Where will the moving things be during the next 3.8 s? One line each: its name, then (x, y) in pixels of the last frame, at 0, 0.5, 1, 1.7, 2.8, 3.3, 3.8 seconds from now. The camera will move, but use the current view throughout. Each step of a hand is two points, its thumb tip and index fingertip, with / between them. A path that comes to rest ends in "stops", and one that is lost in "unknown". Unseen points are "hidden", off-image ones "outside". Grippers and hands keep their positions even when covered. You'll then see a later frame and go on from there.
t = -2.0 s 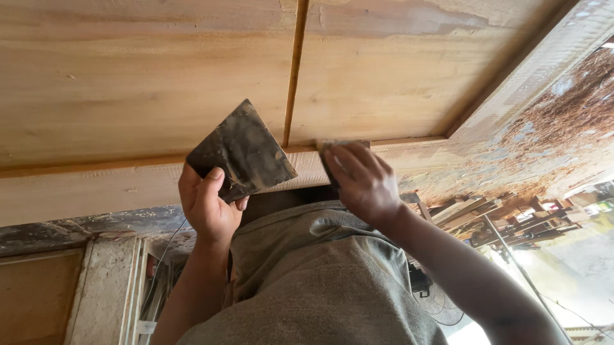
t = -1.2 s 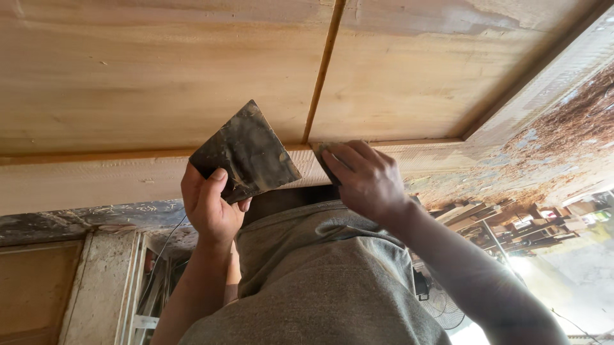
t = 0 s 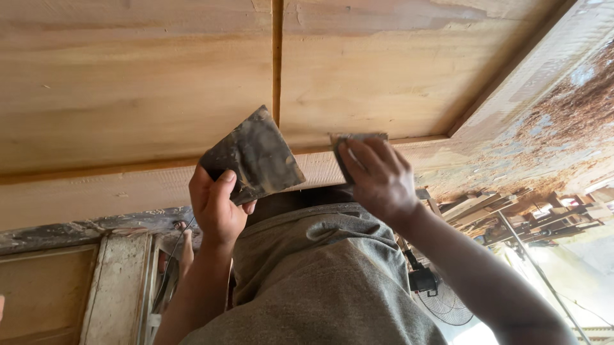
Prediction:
large metal scraper blade: (254, 157) (267, 151) (370, 139) (278, 122) (288, 163) (343, 140) (365, 177)
small metal scraper blade: (351, 150) (373, 123) (408, 187) (346, 142) (367, 159) (384, 163) (400, 167)
left hand: (229, 175)/(237, 157) (253, 166)/(257, 153) (345, 147)/(354, 138) (259, 138)/(262, 126) (273, 172)/(276, 162) (314, 150)/(322, 140) (344, 163)/(353, 164)
right hand: (348, 147)/(339, 142) (380, 139)/(367, 128) (409, 175)/(396, 164) (373, 151)/(349, 144) (373, 155)/(359, 154) (379, 201)/(369, 191) (409, 171)/(390, 151)

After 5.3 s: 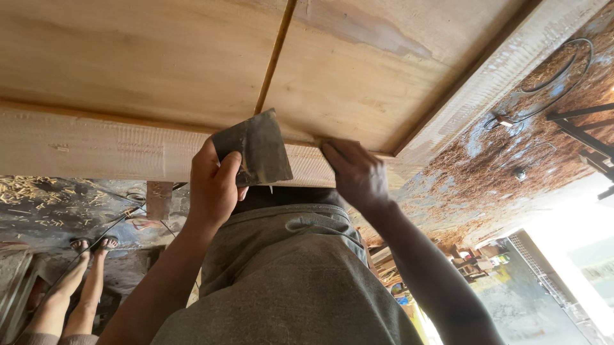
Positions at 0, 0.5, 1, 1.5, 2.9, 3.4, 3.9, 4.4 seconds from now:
large metal scraper blade: (253, 149) (244, 152) (235, 156) (222, 159) (321, 132) (362, 151) (347, 86) (279, 112)
small metal scraper blade: (326, 148) (348, 124) (316, 135) (286, 144) (350, 178) (357, 199) (369, 171) (344, 137)
left hand: (236, 152)/(243, 146) (231, 156)/(234, 153) (218, 161)/(222, 156) (208, 167)/(209, 162) (306, 132)/(313, 126) (345, 143)/(356, 142) (334, 98)/(337, 88) (264, 120)/(265, 110)
right hand: (334, 148)/(321, 145) (352, 133)/(341, 128) (320, 153)/(309, 145) (300, 149)/(283, 143) (360, 169)/(358, 160) (379, 173)/(368, 161) (368, 162)/(376, 153) (343, 135)/(341, 132)

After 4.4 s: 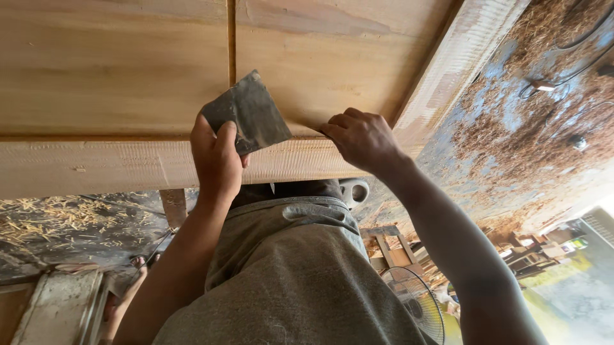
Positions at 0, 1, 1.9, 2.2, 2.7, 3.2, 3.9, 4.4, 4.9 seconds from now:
large metal scraper blade: (247, 114) (235, 133) (232, 141) (229, 144) (246, 145) (293, 138) (322, 150) (333, 147) (325, 120)
small metal scraper blade: (326, 131) (303, 148) (302, 148) (298, 133) (326, 130) (380, 152) (410, 158) (394, 163) (381, 155)
left hand: (231, 123)/(233, 114) (220, 142)/(223, 139) (218, 150)/(219, 145) (214, 152)/(216, 145) (233, 153)/(235, 142) (277, 140)/(283, 133) (300, 148)/(311, 142) (307, 138)/(319, 132) (309, 125)/(316, 107)
right hand: (325, 130)/(323, 127) (306, 142)/(303, 139) (313, 144)/(299, 145) (300, 132)/(293, 128) (325, 141)/(317, 125) (374, 158)/(374, 141) (418, 146)/(409, 139) (394, 147)/(398, 142) (378, 142)/(386, 141)

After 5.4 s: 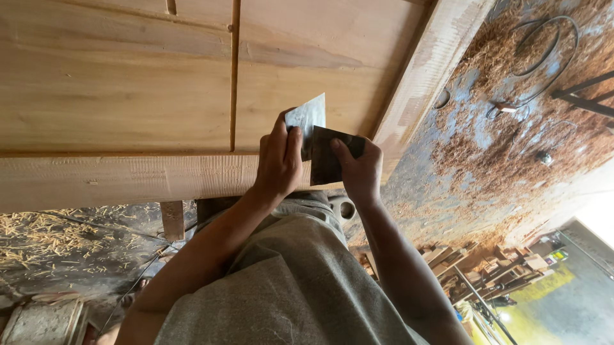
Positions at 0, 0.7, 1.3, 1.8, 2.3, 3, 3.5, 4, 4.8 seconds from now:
large metal scraper blade: (305, 120) (307, 143) (308, 119) (259, 133) (253, 151) (255, 157) (259, 161) (305, 169) (333, 242)
small metal scraper blade: (333, 155) (340, 143) (326, 170) (320, 150) (336, 136) (325, 135) (315, 158) (368, 185) (379, 309)
left hand: (295, 126)/(301, 114) (300, 123)/(300, 142) (286, 102)/(285, 122) (235, 125)/(246, 136) (230, 144)/(245, 148) (230, 151)/(245, 153) (237, 154)/(250, 156) (290, 168)/(293, 147) (311, 239)/(323, 224)
right hand: (335, 143)/(337, 146) (337, 132)/(348, 132) (327, 161)/(338, 154) (325, 150)/(309, 144) (338, 141)/(330, 135) (330, 135)/(320, 129) (320, 157)/(308, 153) (374, 193)/(375, 174) (372, 320)/(386, 310)

